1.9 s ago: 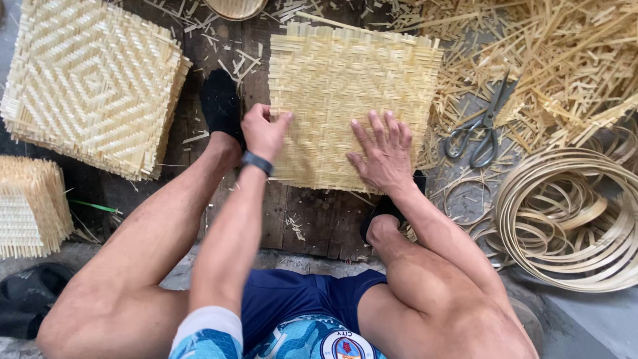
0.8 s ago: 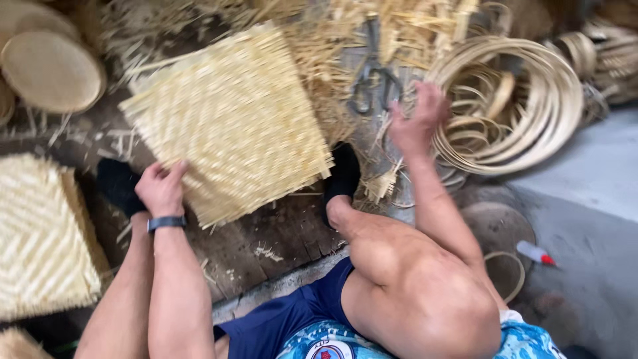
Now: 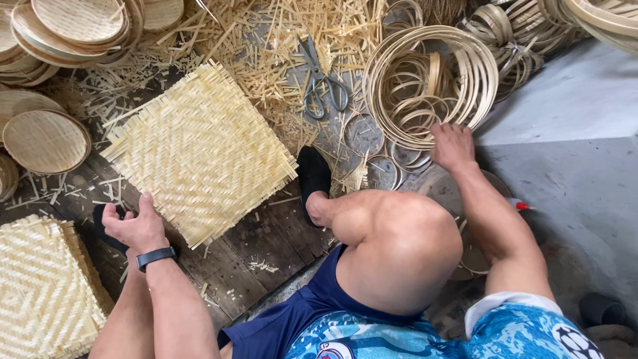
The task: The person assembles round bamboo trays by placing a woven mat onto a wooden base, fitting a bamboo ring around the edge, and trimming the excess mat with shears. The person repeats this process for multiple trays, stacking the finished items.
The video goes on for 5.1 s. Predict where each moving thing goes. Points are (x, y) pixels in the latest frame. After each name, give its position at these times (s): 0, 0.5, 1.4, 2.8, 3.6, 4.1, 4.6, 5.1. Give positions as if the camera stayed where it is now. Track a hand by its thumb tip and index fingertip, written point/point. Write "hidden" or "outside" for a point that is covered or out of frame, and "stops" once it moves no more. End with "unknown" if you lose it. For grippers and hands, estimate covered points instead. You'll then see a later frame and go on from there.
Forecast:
thin bamboo ring: (434, 85) (429, 53) (466, 53) (196, 142) (163, 148) (194, 156) (205, 156) (205, 153)
flat greenish bamboo ring: hidden (434, 47) (438, 50) (444, 67) stops
left hand: (147, 197)/(111, 207) (147, 195)/(113, 202) (146, 193)/(116, 198) (112, 197)/(132, 207) (109, 216)/(135, 221) (153, 198)/(146, 196) (166, 197)/(159, 191) (171, 199)/(159, 192)
right hand: (427, 150)/(433, 130) (429, 106)/(434, 105) (445, 71)/(443, 77) (256, 54)/(253, 81) (250, 100)/(230, 107) (245, 124)/(242, 114) (250, 123)/(246, 115) (253, 124)/(250, 116)

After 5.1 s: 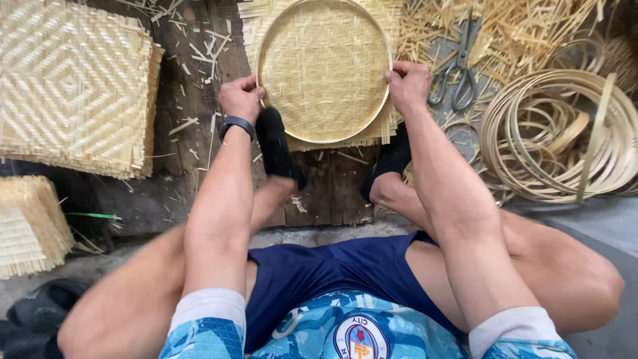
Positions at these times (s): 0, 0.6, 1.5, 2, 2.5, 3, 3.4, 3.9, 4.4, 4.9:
square woven bamboo mat: (323, 68) (323, 68) (335, 64) (331, 58) (324, 73) (326, 82) (328, 84) (325, 72) (321, 87) (320, 85)
thin bamboo ring: (324, 70) (320, 72) (336, 69) (331, 71) (326, 76) (326, 85) (327, 88) (325, 78) (320, 93) (319, 88)
left hand: (262, 91)/(255, 76) (261, 93)/(255, 85) (302, 15)/(293, 27) (314, 4)/(318, 1) (317, 5)/(317, 16) (321, 6)/(313, 26) (291, 23)/(285, 38) (272, 33)/(273, 51) (253, 74)/(255, 81) (241, 76)/(250, 88)
right hand: (389, 74)/(391, 64) (382, 76)/(385, 67) (320, 127)/(305, 93) (330, 76)/(313, 54) (349, 3)/(350, 9) (363, 28)/(359, 54) (367, 34)/(360, 58) (308, 133)/(302, 103) (324, 133)/(315, 112) (396, 72)/(401, 72)

